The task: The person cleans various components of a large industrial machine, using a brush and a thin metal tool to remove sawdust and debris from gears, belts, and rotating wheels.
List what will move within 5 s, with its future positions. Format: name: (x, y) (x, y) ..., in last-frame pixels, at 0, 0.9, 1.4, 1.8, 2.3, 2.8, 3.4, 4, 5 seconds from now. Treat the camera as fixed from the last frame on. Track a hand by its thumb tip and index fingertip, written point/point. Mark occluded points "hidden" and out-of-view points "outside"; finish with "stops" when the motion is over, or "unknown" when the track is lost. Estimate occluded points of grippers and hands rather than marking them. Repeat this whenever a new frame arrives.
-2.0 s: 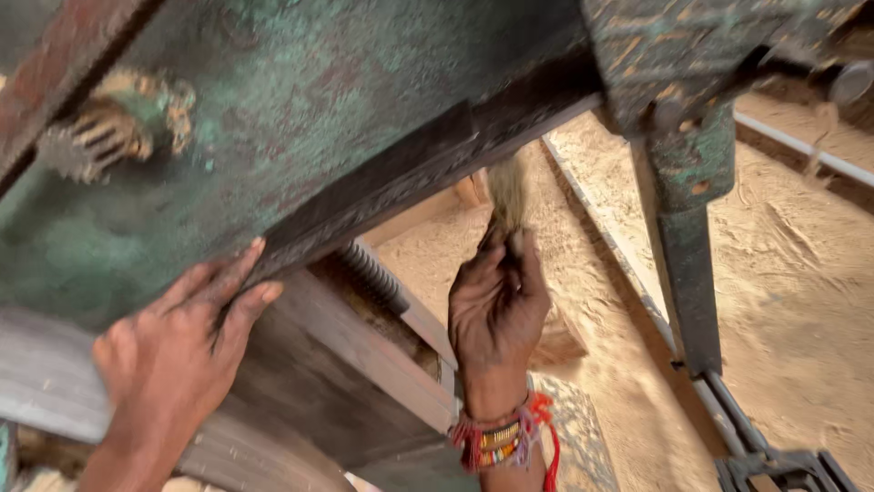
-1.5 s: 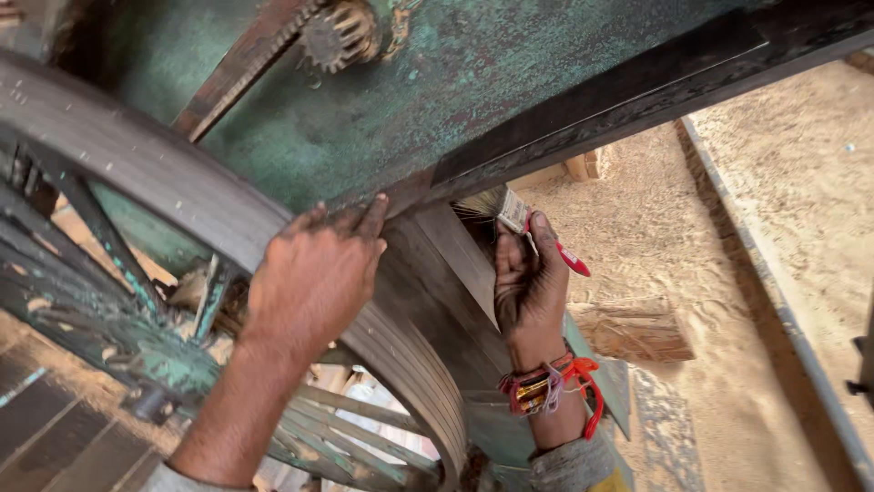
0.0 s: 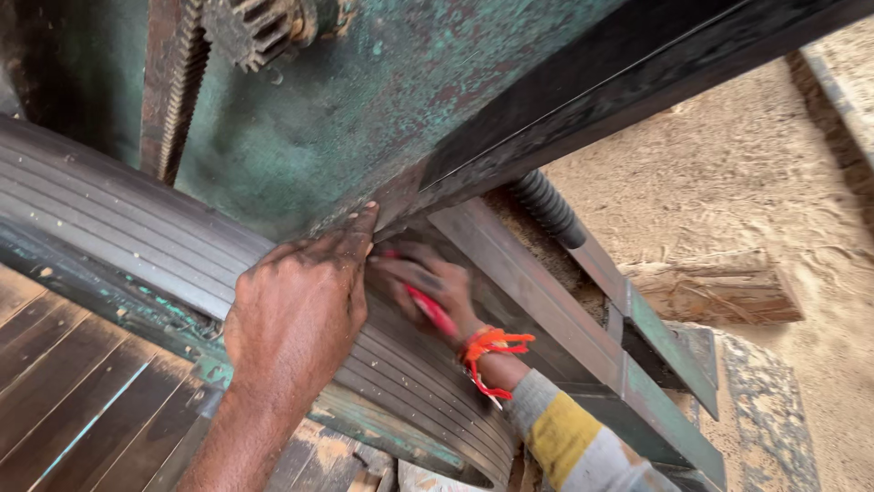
red-handled paintbrush: (414, 292) (381, 267) (518, 216) (399, 263) (537, 188) (573, 297) (467, 310) (486, 180) (506, 209)
left hand: (353, 260)/(363, 207) (334, 270)/(346, 206) (332, 265)/(346, 208) (344, 269)/(349, 208) (325, 267)/(343, 200) (315, 272)/(332, 206) (316, 288)/(323, 267) (320, 278)/(313, 275) (416, 259)/(346, 203)
right hand: (391, 268)/(382, 257) (382, 267)/(375, 257) (503, 224)/(498, 211) (385, 270)/(379, 256) (517, 182)/(517, 170) (573, 284)/(564, 286) (490, 324)/(450, 304) (482, 174)/(474, 165) (488, 221)/(486, 206)

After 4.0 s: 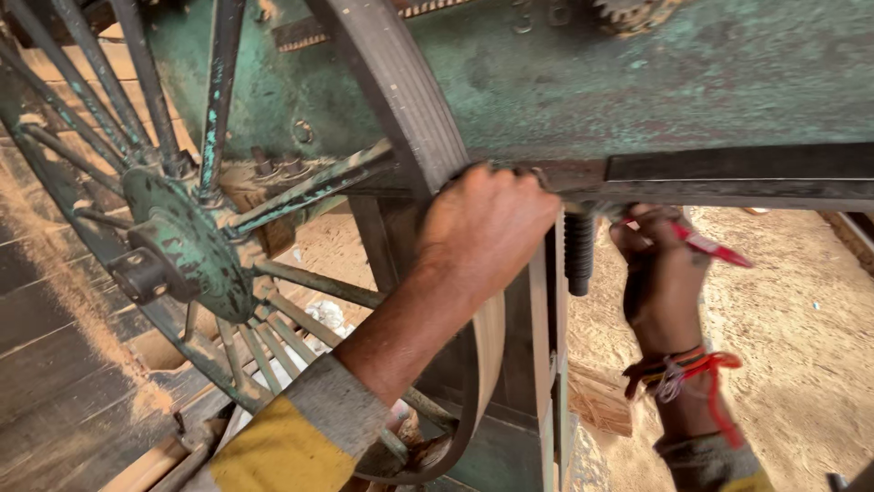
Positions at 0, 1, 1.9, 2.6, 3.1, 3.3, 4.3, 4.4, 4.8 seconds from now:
red-handled paintbrush: (649, 224) (648, 252) (365, 352) (345, 271) (247, 318) (354, 308) (256, 324) (308, 300) (254, 330)
large green spoked metal wheel: (184, 246) (184, 246) (184, 246) (210, 246) (217, 248) (210, 259) (229, 243) (227, 241) (224, 237)
left hand: (493, 219)/(489, 213) (605, 249)/(593, 179) (412, 344)/(394, 335) (382, 272)/(390, 276) (267, 310)/(267, 303) (382, 304)/(383, 303) (247, 313)/(253, 301) (326, 299)/(320, 288) (271, 307)/(273, 312)
right hand: (648, 218)/(648, 209) (631, 253)/(629, 242) (530, 264)/(534, 259) (472, 288)/(500, 222) (492, 315)/(531, 264) (537, 272)/(592, 269) (488, 328)/(548, 264) (478, 316)/(536, 246) (486, 295)/(532, 245)

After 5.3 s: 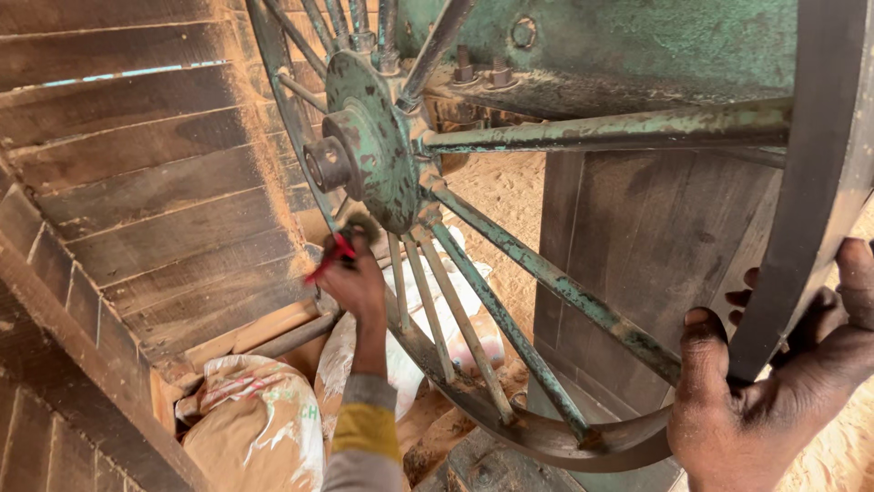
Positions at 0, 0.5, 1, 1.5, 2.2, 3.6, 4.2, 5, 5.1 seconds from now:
red-handled paintbrush: (343, 246) (431, 281) (397, 279) (456, 277) (490, 411) (481, 383) (518, 371) (451, 213) (441, 189)
large green spoked metal wheel: (369, 144) (359, 142) (364, 169) (378, 136) (374, 137) (397, 206) (397, 200) (442, 168) (435, 173)
left hand: (366, 237)/(366, 229) (430, 280)/(432, 261) (402, 280)/(409, 269) (457, 286)/(450, 285) (485, 390)/(482, 387) (501, 389)/(494, 403) (549, 385)/(550, 377) unknown
right hand: (703, 323)/(835, 283) (731, 291)/(773, 271) (733, 293)/(867, 227) (764, 293)/(796, 275) (674, 338)/(808, 312) (679, 389)/(775, 375) (691, 398)/(801, 387) (691, 404)/(766, 417) (707, 404)/(788, 417)

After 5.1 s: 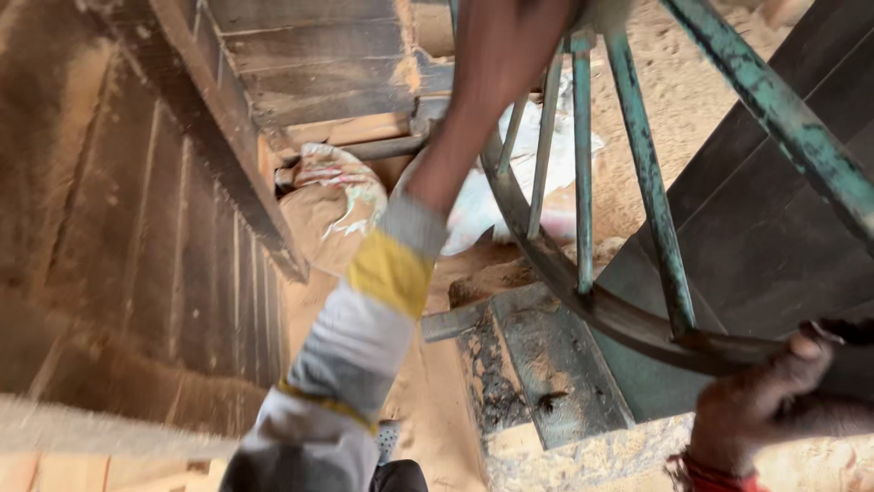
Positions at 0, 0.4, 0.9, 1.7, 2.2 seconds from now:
red-handled paintbrush: (594, 14) (505, 228) (545, 252) outside outside
large green spoked metal wheel: (580, 14) (623, 8) (593, 9) stops
left hand: (550, 34)/(531, 38) (509, 243)/(499, 253) (526, 261)/(529, 242) outside outside
right hand: (796, 355)/outside (743, 302)/(802, 320) (626, 209)/(652, 212) outside outside

